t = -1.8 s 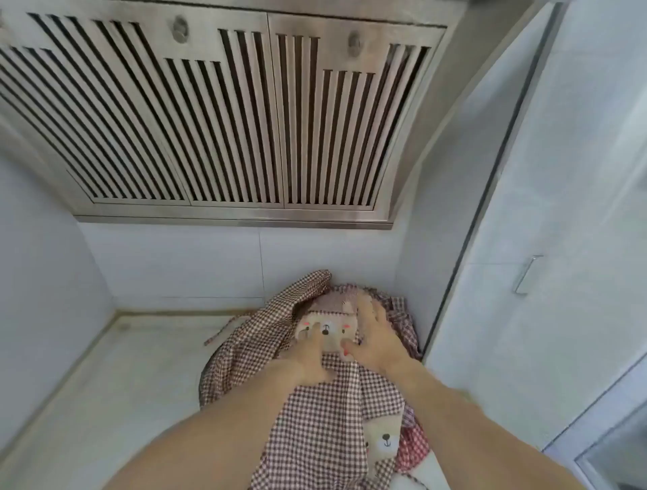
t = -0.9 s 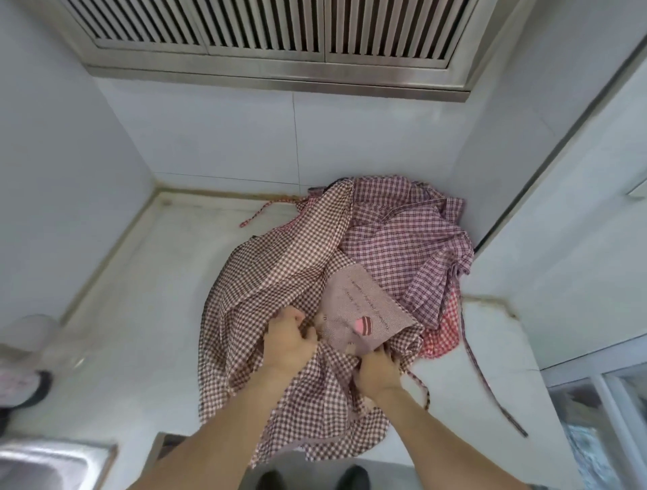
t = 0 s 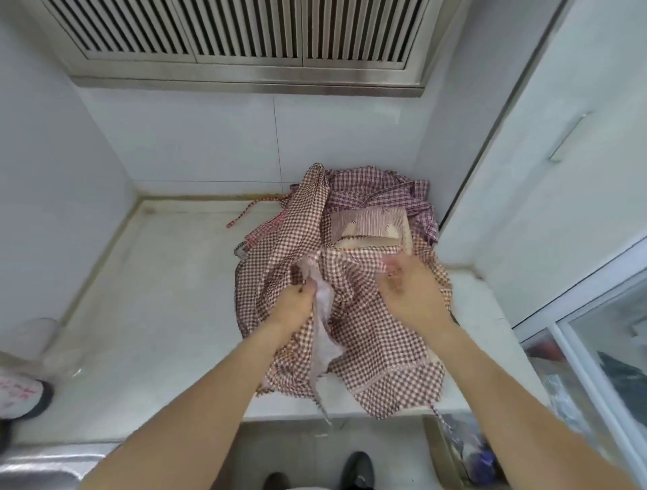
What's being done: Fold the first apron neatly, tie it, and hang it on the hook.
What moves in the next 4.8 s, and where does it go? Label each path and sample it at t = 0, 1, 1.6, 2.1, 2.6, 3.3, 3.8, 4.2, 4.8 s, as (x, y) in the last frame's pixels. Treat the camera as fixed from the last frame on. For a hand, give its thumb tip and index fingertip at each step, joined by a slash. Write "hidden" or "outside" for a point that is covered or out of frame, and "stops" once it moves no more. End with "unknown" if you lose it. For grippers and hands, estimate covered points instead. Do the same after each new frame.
brown checkered apron with bear patch: (339, 298) (359, 283) (366, 260) (366, 262) (362, 317) (350, 328) (329, 295) (288, 262) (292, 223)
left hand: (314, 280)/(320, 303) (343, 174)/(336, 192) (218, 120)/(211, 107) (345, 139)/(341, 148) (361, 274)/(359, 246) (320, 290)/(366, 276) (218, 139)/(228, 140) (156, 1)/(146, 23) (174, 37)/(195, 41)
right hand: (375, 275)/(383, 258) (403, 163)/(407, 183) (541, 136)/(549, 101) (512, 121)/(499, 113) (374, 255)/(375, 250) (361, 256)/(327, 206) (346, 194)/(356, 187) (411, 112)/(400, 109) (363, 88)/(370, 89)

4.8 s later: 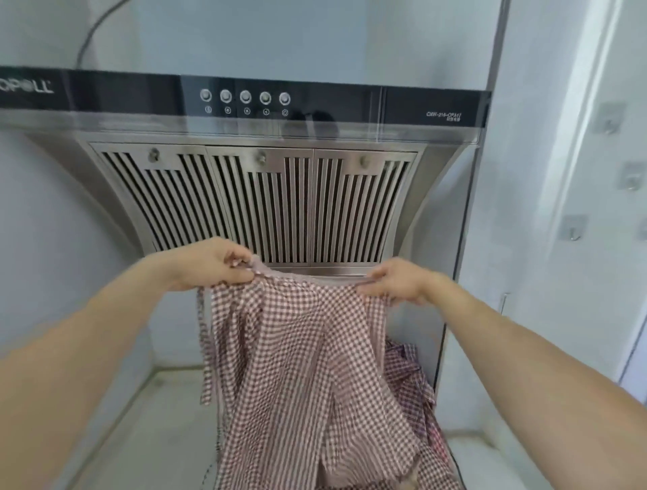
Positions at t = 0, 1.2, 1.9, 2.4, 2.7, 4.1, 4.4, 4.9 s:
brown checkered apron with bear patch: (313, 384) (366, 344) (407, 404) (415, 418) (411, 410) (435, 424) (450, 435) (459, 415)
left hand: (255, 277)/(264, 277) (342, 234)/(328, 252) (388, 338)/(378, 320) (321, 404)/(314, 378) (305, 318)/(310, 312) (358, 370)/(345, 359) (415, 386)/(393, 399) (401, 383)/(394, 364)
right hand: (355, 292)/(359, 292) (323, 263)/(316, 250) (382, 282)/(375, 295) (478, 276)/(475, 289) (518, 276)/(510, 289) (537, 259)/(532, 272) (505, 252)/(503, 265) (507, 242)/(503, 255)

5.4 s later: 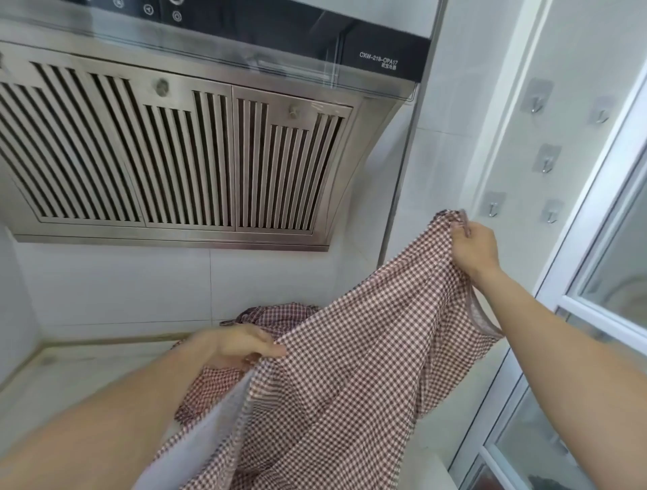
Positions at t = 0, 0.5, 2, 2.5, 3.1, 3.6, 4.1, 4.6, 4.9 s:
brown checkered apron with bear patch: (354, 379) (326, 378) (304, 384) (267, 360) (305, 463) (304, 476) (306, 484) (297, 485) (299, 483)
left hand: (287, 358)/(278, 364) (261, 298)/(254, 300) (212, 298)/(203, 306) (204, 277)/(205, 284) (273, 368)/(258, 368) (282, 379)/(274, 391) (298, 390)/(290, 378) (295, 407)/(295, 405) (289, 408)/(281, 413)
right hand: (458, 224)/(447, 238) (458, 242)/(448, 260) (450, 271)/(442, 271) (451, 266)/(446, 266) (373, 333)/(384, 315) (292, 399)/(296, 400) (302, 387)/(308, 390) (307, 404)/(313, 403) (325, 400)/(331, 401)

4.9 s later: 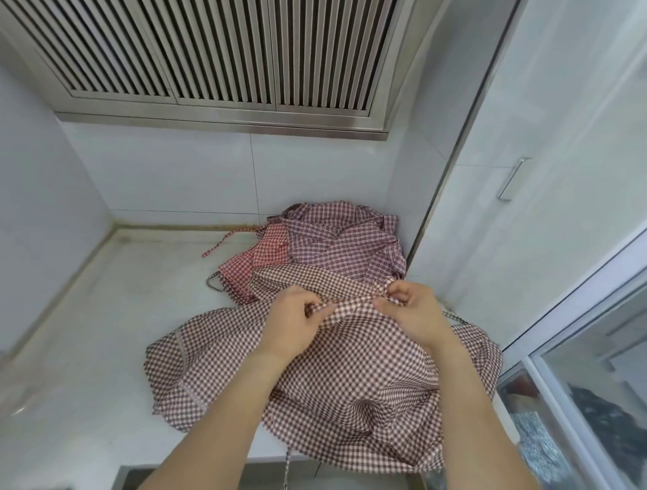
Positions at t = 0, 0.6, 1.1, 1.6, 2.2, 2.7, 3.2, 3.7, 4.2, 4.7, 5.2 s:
brown checkered apron with bear patch: (339, 369) (339, 367) (340, 366) (349, 355) (345, 338) (348, 320) (337, 301) (315, 301) (315, 326) (326, 325) (305, 304)
left hand: (332, 304)/(324, 307) (307, 311)/(315, 309) (314, 361)/(293, 362) (221, 322)/(203, 320) (173, 267)/(170, 263) (172, 257)/(175, 246) (130, 164)/(127, 165) (98, 144)/(91, 146) (120, 209)/(118, 211) (160, 245)/(163, 246) (195, 218)/(178, 209)
right hand: (370, 300)/(377, 303) (377, 298)/(393, 303) (382, 288)/(401, 290) (405, 265)/(418, 269) (412, 251)/(426, 256) (422, 224)/(431, 236) (423, 189)/(427, 202) (408, 233)/(406, 242) (385, 220)/(391, 233) (376, 238)/(385, 232) (347, 243)/(368, 214)

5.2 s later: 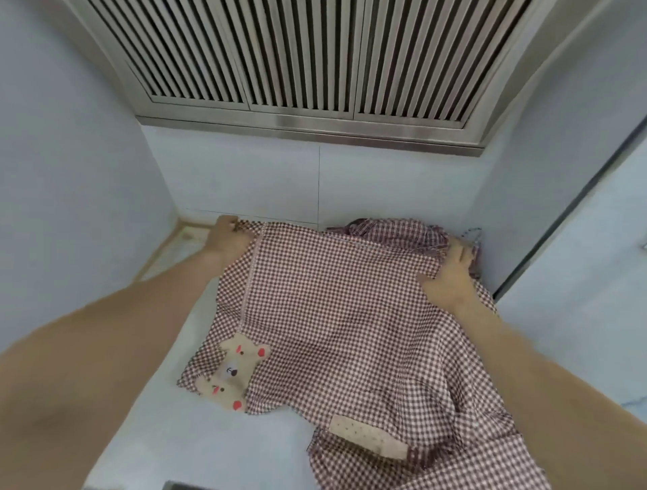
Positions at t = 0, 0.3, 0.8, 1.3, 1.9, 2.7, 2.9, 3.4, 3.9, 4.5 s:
brown checkered apron with bear patch: (364, 343) (385, 367) (370, 366) (384, 371) (378, 376) (372, 377) (357, 382) (352, 385) (335, 392) (339, 400)
left hand: (256, 234)/(241, 222) (254, 299)/(235, 284) (213, 390)/(200, 390) (198, 356)/(199, 348) (212, 372)/(208, 372) (191, 357)/(195, 362) (163, 413)/(146, 418) (240, 423)/(227, 373) (215, 433)/(212, 370) (331, 402)/(331, 359)
right hand: (420, 278)/(447, 246) (348, 349)/(347, 328) (334, 367)/(347, 334) (314, 426)/(318, 400) (306, 382)/(308, 372) (298, 384)/(302, 396) (270, 443)/(279, 437) (293, 456)/(310, 379) (391, 362)/(401, 339) (434, 333)/(445, 341)

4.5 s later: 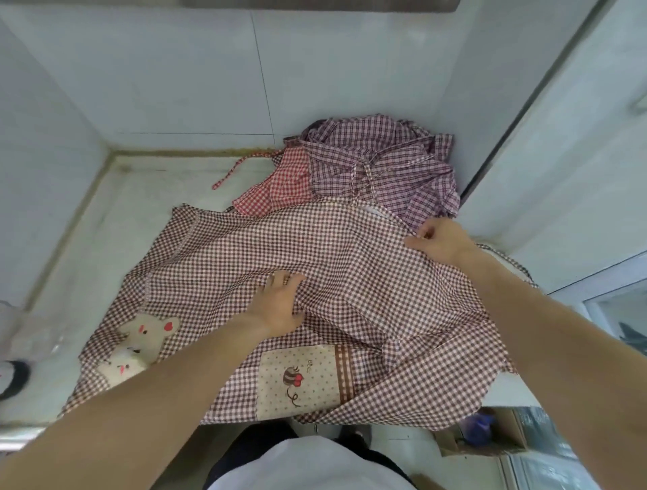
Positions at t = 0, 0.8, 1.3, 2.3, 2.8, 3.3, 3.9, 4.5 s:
brown checkered apron with bear patch: (313, 313) (352, 301) (374, 306) (371, 306) (370, 303) (373, 303) (373, 303) (350, 299)
left hand: (305, 316)/(303, 276) (403, 220)/(414, 192) (409, 227)/(420, 212) (390, 200)/(390, 202) (395, 215)/(390, 208) (399, 211)/(402, 196) (412, 210)/(411, 209) (449, 340)/(410, 334)
right hand: (405, 236)/(417, 243) (407, 219)/(419, 218) (424, 247)/(424, 244) (481, 262)/(484, 262) (556, 256)/(558, 252) (594, 257)/(610, 256) (576, 274)/(582, 285) (501, 345)/(526, 332)

